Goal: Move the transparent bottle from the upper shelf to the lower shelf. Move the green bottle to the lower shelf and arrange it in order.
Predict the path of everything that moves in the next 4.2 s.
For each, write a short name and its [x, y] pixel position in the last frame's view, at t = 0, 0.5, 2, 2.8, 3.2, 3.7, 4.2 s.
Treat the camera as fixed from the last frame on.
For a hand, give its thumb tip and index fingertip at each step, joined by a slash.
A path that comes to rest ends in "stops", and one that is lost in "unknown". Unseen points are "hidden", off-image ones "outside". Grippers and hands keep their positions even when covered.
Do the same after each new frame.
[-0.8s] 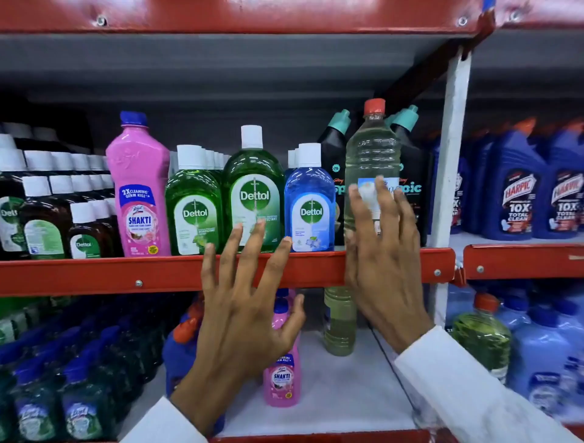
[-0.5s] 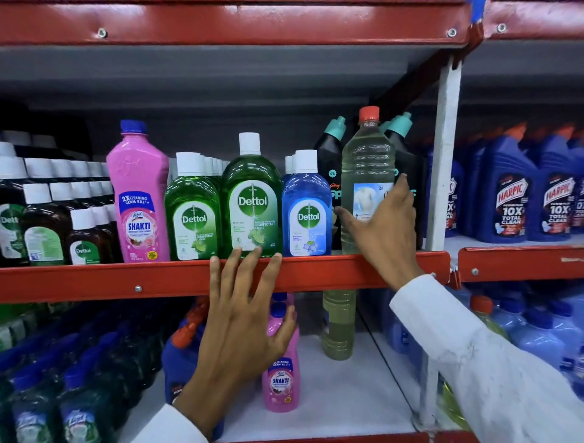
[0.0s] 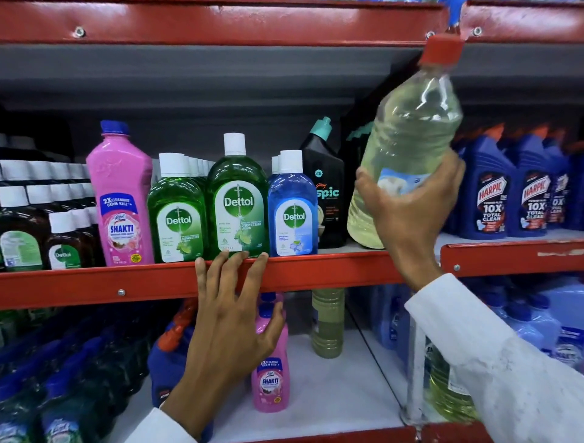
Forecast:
pale transparent bottle with red cap: [406, 151] [392, 324] [334, 328] stops
yellow-green bottle with red cap: [449, 384] [449, 384] [449, 384] [475, 354] [494, 366] [360, 348] [356, 351]
left hand: [279, 302]/[260, 256] [278, 301]/[261, 258] [291, 296]/[262, 255] [289, 299]/[265, 255] [290, 299]/[265, 255] [281, 305]/[267, 255] [285, 301]/[266, 256]
right hand: [363, 170]/[423, 149] [352, 352]/[400, 298] [422, 377]/[450, 358] [434, 357]/[492, 345] [422, 368]/[517, 350] [333, 360]/[370, 331] [331, 362]/[366, 333]

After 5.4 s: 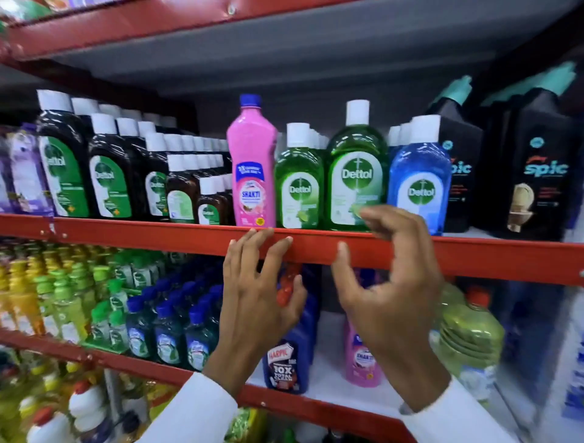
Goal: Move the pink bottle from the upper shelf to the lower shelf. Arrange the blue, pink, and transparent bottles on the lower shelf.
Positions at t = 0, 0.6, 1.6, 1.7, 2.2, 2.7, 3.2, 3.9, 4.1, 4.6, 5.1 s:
pink Shakti bottle with blue cap: [252, 166] [238, 165] [355, 278] [373, 312] [372, 344] [365, 347] stops
blue Harpic bottle with orange cap: [287, 352] [287, 352] [287, 352] [287, 352] [287, 352] [287, 352] [287, 352] [286, 338] stops
left hand: [296, 276]/[285, 241] [268, 275]/[259, 234] [277, 269]/[262, 223] [276, 265]/[262, 221] [275, 266]/[262, 223] [277, 269]/[263, 224] [261, 357]/[256, 339] [276, 370]/[270, 346] [268, 365]/[257, 358] [360, 388]/[347, 367] [363, 396]/[342, 361]
right hand: [349, 245]/[365, 217] [229, 165]/[250, 98] [320, 269]/[372, 191] [337, 308]/[388, 242] [355, 333]/[380, 306] [345, 336]/[374, 306] [310, 374]/[308, 351] [296, 383]/[305, 361] [332, 397]/[325, 385] [384, 402]/[378, 373] [394, 401]/[386, 381]

